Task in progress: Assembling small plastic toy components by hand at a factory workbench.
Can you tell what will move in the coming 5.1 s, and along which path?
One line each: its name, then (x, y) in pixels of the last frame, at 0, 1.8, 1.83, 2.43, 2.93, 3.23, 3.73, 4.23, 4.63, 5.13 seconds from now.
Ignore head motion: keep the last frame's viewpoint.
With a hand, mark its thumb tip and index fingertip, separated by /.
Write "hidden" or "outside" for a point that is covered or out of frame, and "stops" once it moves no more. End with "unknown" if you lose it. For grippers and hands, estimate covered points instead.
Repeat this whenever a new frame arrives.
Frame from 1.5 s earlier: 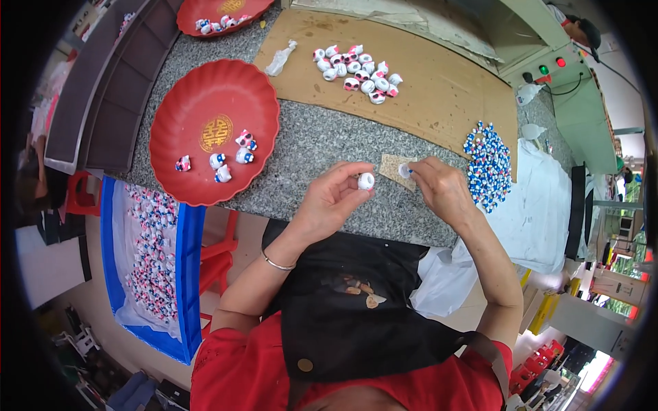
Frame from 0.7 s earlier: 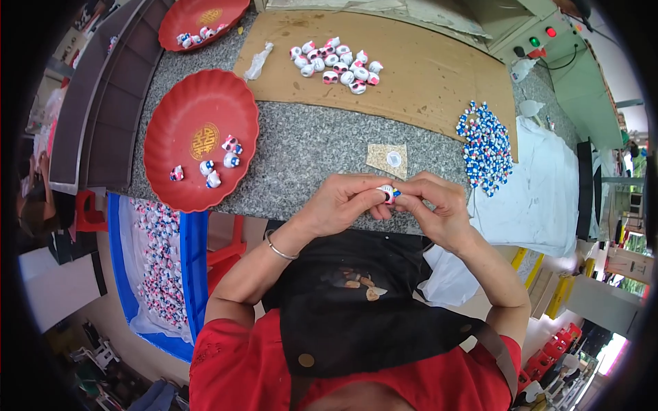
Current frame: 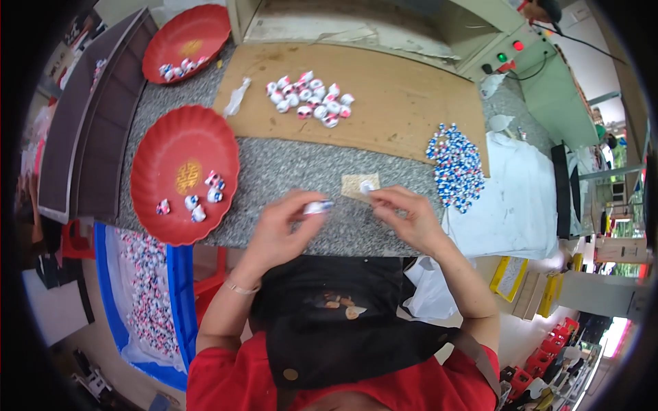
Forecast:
white and pink toy head: (313, 208) (173, 152) stops
small blue toy body: (326, 206) (179, 156) stops
white and pink toy head: hidden (359, 215) (356, 217) (363, 256) (350, 223) (354, 216) (333, 207) (328, 199) (350, 200) (359, 221)
small blue toy body: hidden hidden hidden hidden hidden hidden (393, 195) (371, 185) (373, 197) (367, 221)
left hand: (317, 216)/(321, 200) (373, 225)/(381, 211) (373, 229)/(381, 213) (371, 266)/(383, 239) (356, 233)/(363, 202) (358, 227)/(363, 203) (332, 222)/(335, 197) (327, 211)/(329, 188) (348, 210)/(350, 189) (357, 223)/(371, 220)
right hand: (383, 209)/(377, 198) (409, 181)/(409, 177) (409, 181)/(408, 176) (411, 202)/(416, 192) (413, 201)/(414, 192) (420, 202)/(422, 197) (402, 200)/(401, 192) (382, 191)/(376, 186) (377, 199)/(372, 194) (369, 229)/(364, 220)

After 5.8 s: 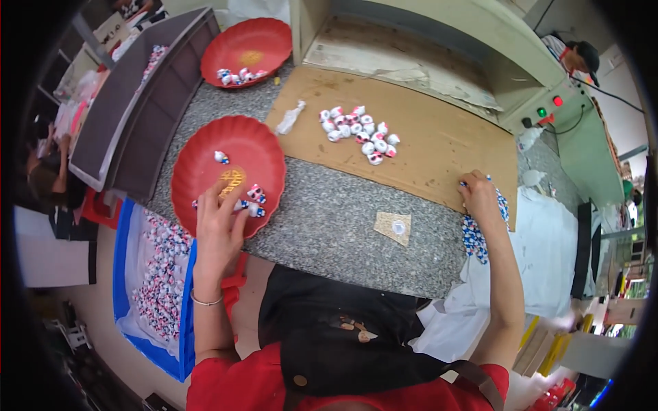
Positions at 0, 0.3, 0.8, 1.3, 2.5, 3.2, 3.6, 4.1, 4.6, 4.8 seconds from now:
white and pink toy head: (239, 204) (221, 208) stops
small blue toy body: (246, 204) (223, 213) stops
white and pink toy head: (334, 136) (329, 137) (353, 168) (352, 227) (375, 238) (383, 252) (381, 248) (363, 229) (326, 223) (261, 223)
small blue toy body: hidden hidden (428, 245) (429, 243) (399, 235) (388, 251) (386, 247) (373, 229) (338, 220) (268, 217)
left hand: (243, 209)/(239, 189) (332, 158)/(329, 145) (352, 176)/(354, 162) (346, 235)/(353, 217) (374, 247)/(378, 229) (377, 249)/(392, 250) (371, 242)/(389, 243) (356, 232)/(367, 221) (323, 231)/(326, 212) (260, 232)/(261, 210)
right hand: (463, 186)/(463, 181) (457, 198)/(455, 193) (434, 250)/(429, 242) (431, 249)/(431, 243) (403, 241)/(398, 232) (391, 256)/(386, 247) (393, 249)/(385, 240) (492, 216)/(492, 210) (450, 178)/(445, 171) (359, 148)/(352, 141)

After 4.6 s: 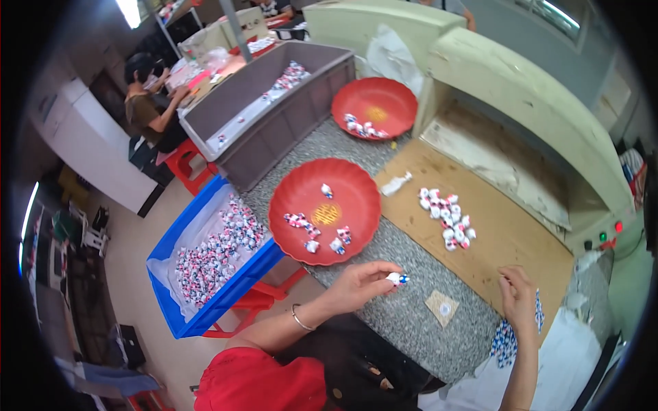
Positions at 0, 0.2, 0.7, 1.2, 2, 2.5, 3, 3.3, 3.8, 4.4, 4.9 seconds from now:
white and pink toy head: (394, 278) (342, 255) (338, 228) (377, 263) (369, 261) (372, 263) (360, 245) (358, 241) (354, 239) (413, 300) (418, 306)
small blue toy body: (404, 279) (352, 253) (346, 224) (357, 236) (375, 257) (380, 257) (365, 239) (361, 235) (358, 234) (420, 303) (424, 311)
crumpled white tissue: (395, 184) (395, 184) (397, 191) (372, 272) (377, 285) (361, 262) (396, 249) (395, 218) (384, 152) stops
left hand: (389, 283)/(398, 269) (340, 262)/(349, 246) (334, 235)/(340, 219) (366, 268)/(380, 258) (357, 262)/(374, 250) (369, 270)/(375, 249) (351, 253)/(364, 234) (343, 242)/(361, 229) (342, 239)/(360, 229) (407, 294)/(422, 292) (412, 310)/(428, 299)
right hand: (506, 278)/(504, 271) (444, 228)/(441, 220) (403, 194)/(402, 189) (385, 284)/(374, 270) (393, 291)/(393, 284) (375, 269)/(379, 263) (400, 257)/(402, 253) (404, 224)/(403, 221) (409, 183)/(407, 182) (426, 295)/(425, 304) (431, 307)/(430, 318)

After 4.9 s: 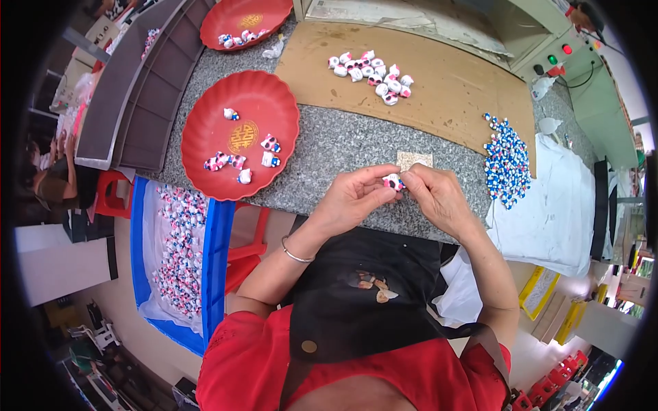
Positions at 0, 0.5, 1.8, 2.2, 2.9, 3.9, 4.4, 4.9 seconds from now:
white and pink toy head: (391, 182) (389, 185) (268, 207) (242, 205) (286, 209) (331, 183) (379, 187) (377, 182)
small blue toy body: (400, 184) (396, 185) (249, 223) (236, 211) hidden (345, 180) (389, 190) (387, 186)
left hand: (387, 189)/(398, 170) (395, 196)/(399, 175) (267, 223)/(264, 200) (238, 216)/(238, 197) (284, 212)/(288, 210) (335, 193)/(338, 165) (375, 193)/(387, 177) (375, 191)/(383, 167)
right hand: (406, 175)/(411, 189) (403, 180)/(408, 191) (334, 204)/(331, 195) (319, 208)/(322, 209) (328, 218)/(330, 216) (373, 205)/(369, 198) (391, 193)/(392, 193) (391, 190)/(390, 187)

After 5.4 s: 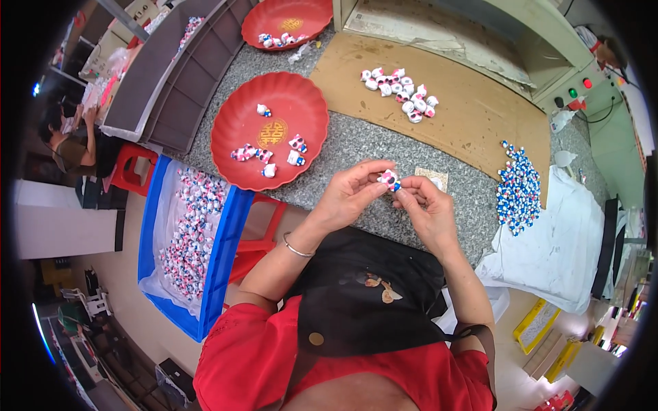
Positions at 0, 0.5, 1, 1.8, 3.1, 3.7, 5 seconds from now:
white and pink toy head: (388, 179) (274, 143) (264, 145) stops
small blue toy body: (396, 187) (327, 167) (260, 149) stops
white and pink toy head: (415, 116) (415, 116) (409, 115) (389, 194) (402, 189) (415, 210) (263, 116)
small blue toy body: hidden hidden hidden (458, 208) (436, 183) (424, 213) (270, 117)
left hand: (382, 188)/(389, 164) (270, 144)/(270, 125) (403, 122)/(405, 115) (388, 203)/(396, 187) (402, 203)/(406, 180) (412, 212)/(426, 207) (429, 111)/(433, 108)
right hand: (398, 193)/(395, 185) (499, 159)/(499, 153) (488, 155)/(486, 155) (464, 213)/(462, 207) (441, 188)/(440, 179) (425, 215)/(423, 204) (471, 218)/(470, 212)

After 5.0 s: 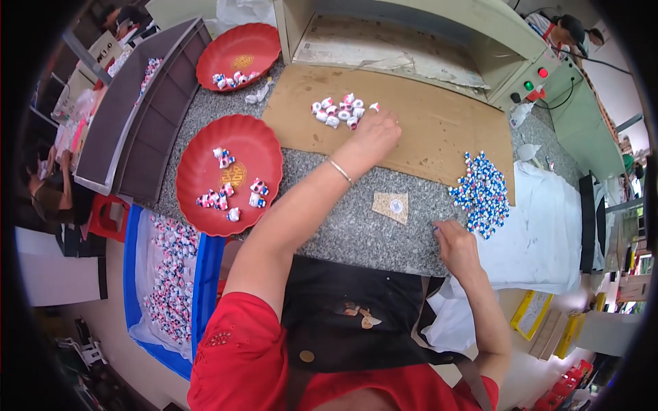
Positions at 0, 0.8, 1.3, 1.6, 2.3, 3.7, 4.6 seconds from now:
white and pink toy head: hidden (336, 221) (362, 207) (375, 217) (378, 228) (223, 175) (223, 175)
small blue toy body: (435, 226) (394, 204) (399, 202) (396, 212) (386, 226) hidden (223, 179)
white and pink toy head: (374, 108) (374, 108) (374, 108) (374, 108) (374, 108) hidden (366, 225)
left hand: (386, 132)/(390, 128) (333, 227)/(344, 210) (361, 220)/(365, 196) (372, 226)/(378, 205) (375, 223)/(391, 221) (388, 123)/(397, 110) (358, 234)/(367, 214)
right hand: (441, 231)/(439, 225) (410, 208)/(406, 204) (408, 206)/(406, 199) (402, 216)/(397, 210) (387, 232)/(386, 226) (433, 242)/(431, 237) (438, 228)/(438, 223)

